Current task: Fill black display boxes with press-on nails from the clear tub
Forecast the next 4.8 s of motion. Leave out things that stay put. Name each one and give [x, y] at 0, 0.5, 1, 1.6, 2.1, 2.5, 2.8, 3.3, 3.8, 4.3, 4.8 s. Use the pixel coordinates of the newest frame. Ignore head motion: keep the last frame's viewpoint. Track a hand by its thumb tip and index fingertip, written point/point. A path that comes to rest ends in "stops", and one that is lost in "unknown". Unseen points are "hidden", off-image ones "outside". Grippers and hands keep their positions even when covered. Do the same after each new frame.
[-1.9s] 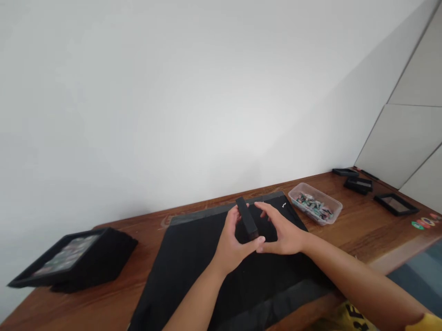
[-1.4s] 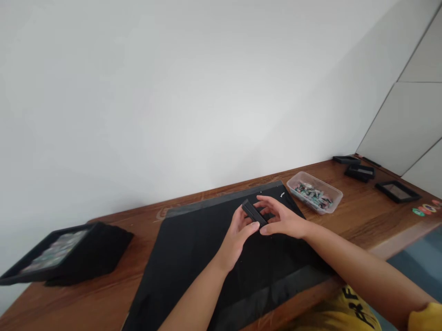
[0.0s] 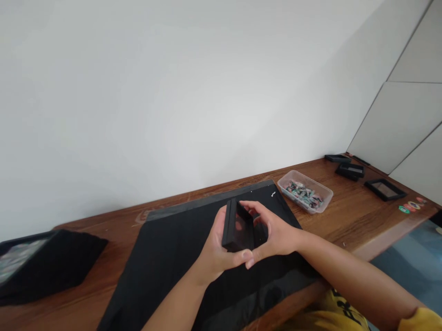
black hinged display box: [238, 227] [242, 221] [245, 218] [224, 209] [228, 216] [229, 217] [231, 221] stops
green patterned press-on nail: hidden hidden hidden hidden hidden hidden hidden hidden [286, 172] [250, 216] [243, 226]
left hand: [251, 250]/[240, 206] [253, 243]/[228, 210] [229, 214]/[221, 218] [218, 214]/[219, 217] [236, 237]/[237, 228] [237, 242]/[234, 235] [237, 229]/[234, 235] [233, 230]/[226, 240] [233, 229]/[226, 238] [246, 233]/[241, 217] [245, 224]/[247, 224]
right hand: [241, 279]/[234, 200] [246, 255]/[244, 200] [252, 224]/[252, 190] [270, 188]/[272, 173] [291, 193]/[289, 183] [291, 195]/[287, 191] [289, 195]/[286, 191] [292, 193]/[287, 189] [284, 174]/[285, 170] [251, 219]/[250, 210] [246, 226]/[243, 220]

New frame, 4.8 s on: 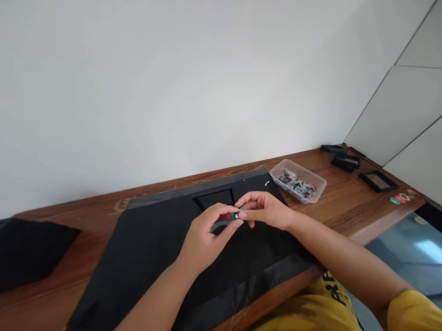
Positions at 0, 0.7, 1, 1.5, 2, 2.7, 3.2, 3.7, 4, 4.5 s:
green patterned press-on nail: [235, 216] [235, 210] [233, 208] [227, 204] [224, 218] [220, 222] [224, 223] [226, 222] [228, 218] [221, 219]
long mint green press-on nail: hidden hidden hidden hidden hidden hidden [222, 233] [215, 237] [211, 239] [203, 243]
left hand: [237, 214]/[239, 214] [233, 211]/[234, 209] [233, 209]/[231, 207] [227, 207]/[226, 203] [218, 216]/[218, 220] [214, 224]/[211, 230] [218, 225]/[217, 226] [225, 222]/[223, 226] [227, 215]/[222, 223] [221, 216]/[219, 219]
right hand: [237, 216]/[235, 210] [238, 208]/[242, 203] [240, 203]/[245, 198] [272, 170]/[274, 168] [286, 176]/[284, 171] [284, 176]/[282, 171] stops

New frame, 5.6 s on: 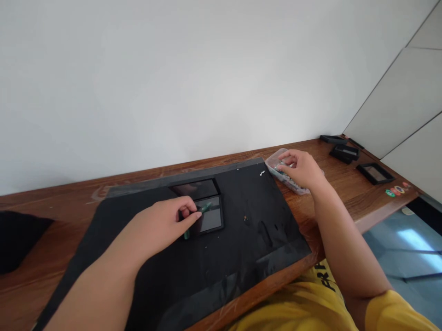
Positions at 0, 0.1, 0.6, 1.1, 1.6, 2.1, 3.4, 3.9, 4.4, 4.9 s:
green patterned press-on nail: [203, 209] [205, 209] [206, 206] [208, 203] [208, 204] stops
left hand: [198, 212]/[190, 219] [197, 212]/[190, 216] [201, 208]/[193, 217] [202, 207]/[199, 210] [202, 211]/[197, 217] [210, 207]/[206, 210] [192, 213]/[182, 222] [194, 208]/[183, 221] [192, 212]/[188, 212] [206, 209]/[202, 215]

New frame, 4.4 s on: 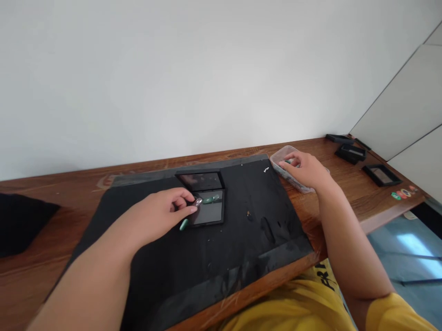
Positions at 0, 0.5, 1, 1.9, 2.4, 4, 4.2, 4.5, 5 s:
dark green press-on nail: [208, 200] [202, 204] [195, 210] [198, 212] [206, 211] [206, 202] stops
long mint green press-on nail: [184, 223] hidden hidden hidden hidden hidden [180, 226] [184, 222] [190, 216]
left hand: [195, 205]/[191, 205] [208, 203]/[205, 209] [193, 213]/[194, 208] [190, 215]/[186, 220] [201, 213]/[194, 220] unknown
right hand: [279, 163]/[283, 161] [279, 163]/[282, 162] [279, 163]/[282, 162] [278, 164]/[282, 162] [279, 164]/[283, 161] [278, 161]/[281, 157] [277, 158]/[278, 157] [248, 176]/[247, 178] [207, 221]/[211, 205]

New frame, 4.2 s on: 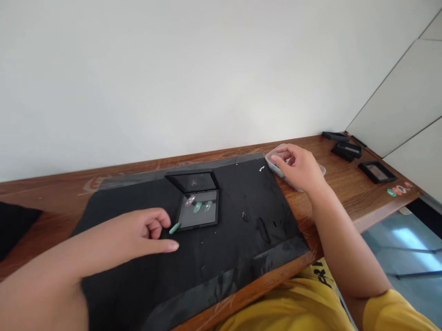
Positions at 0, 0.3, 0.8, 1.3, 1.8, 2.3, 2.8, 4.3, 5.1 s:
long mint green press-on nail: [175, 228] [178, 224] [184, 217] [186, 217] [187, 216] [188, 217] [201, 199] [213, 199] [213, 199]
left hand: [176, 236]/[163, 234] [185, 228]/[169, 234] [184, 218]/[171, 230] [183, 217]/[169, 229] [184, 217]/[171, 229] [183, 218]/[170, 230] [191, 201]/[186, 212] [200, 215]/[176, 226] [202, 212]/[176, 229]
right hand: [272, 157]/[274, 155] [242, 176]/[242, 177] [201, 223]/[205, 206] [198, 238]/[199, 205] [203, 232]/[202, 204] [207, 227]/[211, 212] [203, 224]/[202, 201] [218, 204]/[217, 208] [257, 165]/[256, 164]

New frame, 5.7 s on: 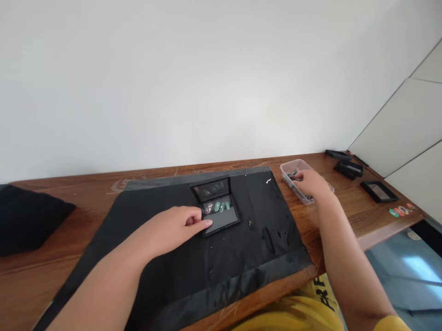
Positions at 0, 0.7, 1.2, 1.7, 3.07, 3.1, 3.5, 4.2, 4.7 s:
silver jeweled press-on nail: hidden [283, 166] [238, 210] [237, 214] [230, 206] [230, 206] [231, 210] [229, 203] [227, 205]
left hand: [212, 220]/[188, 232] [201, 204]/[165, 218] [235, 212]/[232, 199] [238, 216]/[235, 207] [230, 208]/[229, 203] [230, 209]/[230, 203] [230, 210]/[231, 208] [229, 206]/[227, 202] [212, 196]/[206, 202]
right hand: [293, 182]/[292, 180] [278, 167]/[282, 165] [239, 205]/[244, 198] [235, 207]/[239, 202] [234, 207]/[239, 213] [234, 207]/[239, 213] [233, 208]/[239, 213] [233, 209]/[239, 214] [259, 179]/[265, 185]

